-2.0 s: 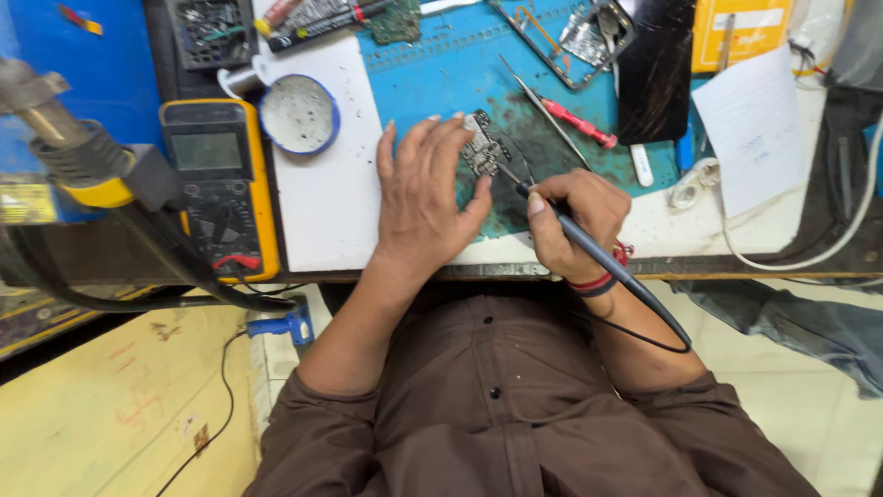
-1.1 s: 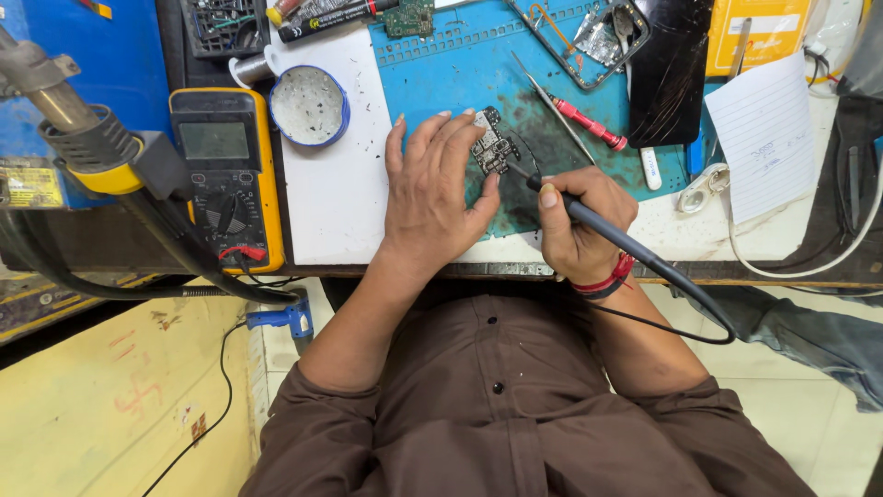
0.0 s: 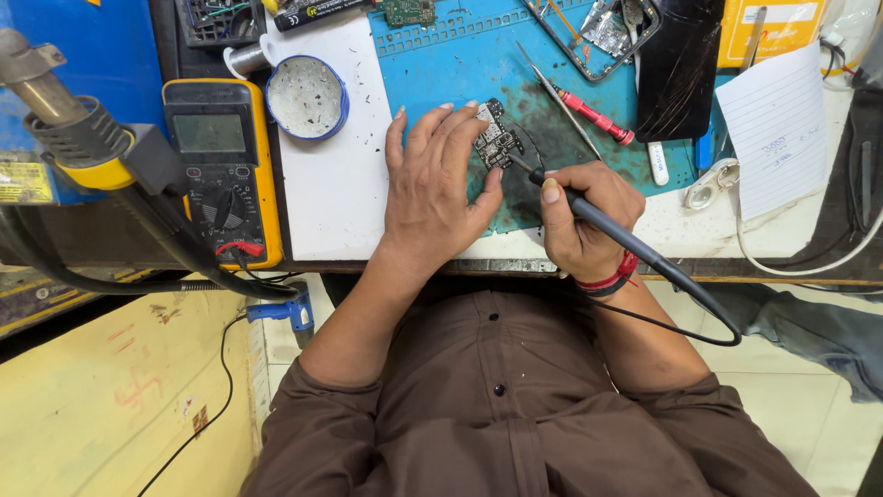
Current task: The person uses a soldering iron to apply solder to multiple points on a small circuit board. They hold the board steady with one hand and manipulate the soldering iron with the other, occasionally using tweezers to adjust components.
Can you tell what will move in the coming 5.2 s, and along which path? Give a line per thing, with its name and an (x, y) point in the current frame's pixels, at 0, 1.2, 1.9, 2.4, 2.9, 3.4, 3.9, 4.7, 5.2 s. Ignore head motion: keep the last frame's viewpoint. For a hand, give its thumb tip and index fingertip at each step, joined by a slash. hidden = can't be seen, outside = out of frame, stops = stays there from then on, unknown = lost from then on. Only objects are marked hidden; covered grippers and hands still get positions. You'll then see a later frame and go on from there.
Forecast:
left hand: (495, 174)/(480, 124) (496, 174)/(481, 124) (496, 175)/(484, 122) (497, 173)/(482, 123) (495, 173)/(480, 123) (495, 173)/(480, 123) (488, 183)/(484, 127) (491, 175)/(495, 139) (490, 177)/(495, 139)

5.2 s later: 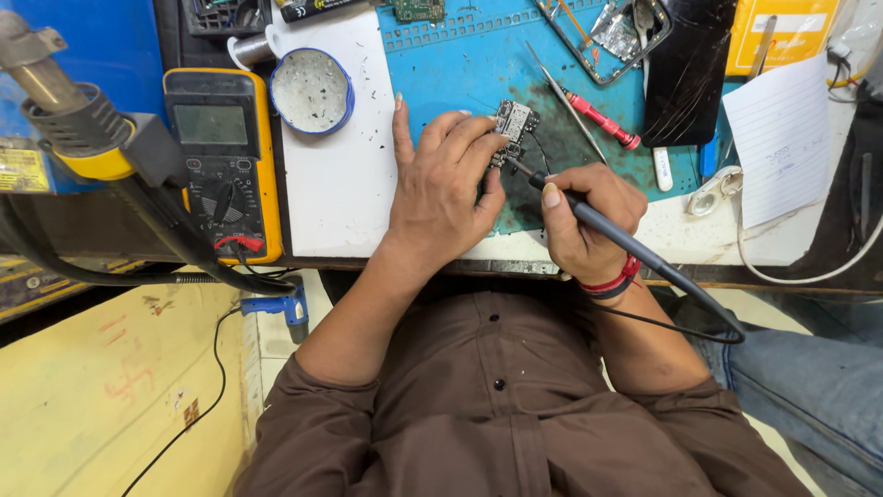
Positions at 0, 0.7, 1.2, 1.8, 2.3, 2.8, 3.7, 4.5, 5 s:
grey soldering iron: (596, 220) (596, 219) (595, 219) (595, 219) (593, 220) (593, 219) (597, 220) (661, 197) (613, 218)
small black circuit board with silver shield: (512, 134) (512, 133) (511, 133) (511, 133) (511, 132) (512, 132) (512, 133) (491, 161) (507, 155)
left hand: (495, 178)/(502, 140) (495, 175)/(502, 140) (495, 175)/(502, 140) (495, 174)/(501, 141) (494, 175)/(500, 140) (494, 174)/(501, 138) (495, 174)/(501, 141) (514, 179)/(473, 111) (504, 182)/(503, 134)
right hand: (549, 184)/(556, 186) (551, 182)/(560, 184) (549, 182)/(556, 184) (549, 182)/(558, 186) (549, 184)/(555, 186) (549, 184)/(556, 186) (555, 186)/(562, 190) (640, 168)/(644, 151) (569, 174)/(575, 176)

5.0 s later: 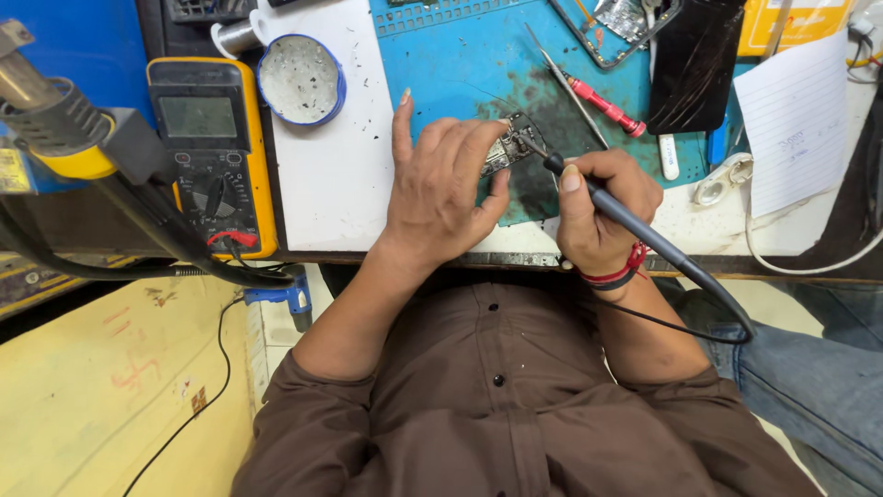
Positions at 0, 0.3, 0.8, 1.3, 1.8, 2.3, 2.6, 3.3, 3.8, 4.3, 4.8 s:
grey soldering iron: (615, 210) (606, 209) stops
left hand: (503, 173)/(501, 122) (503, 172)/(503, 137) (504, 170)/(505, 147) stops
right hand: (570, 165)/(576, 166) (560, 165)/(567, 169) (554, 166)/(565, 170) (552, 166)/(562, 170) (552, 167)/(564, 169) (555, 168)/(566, 172) stops

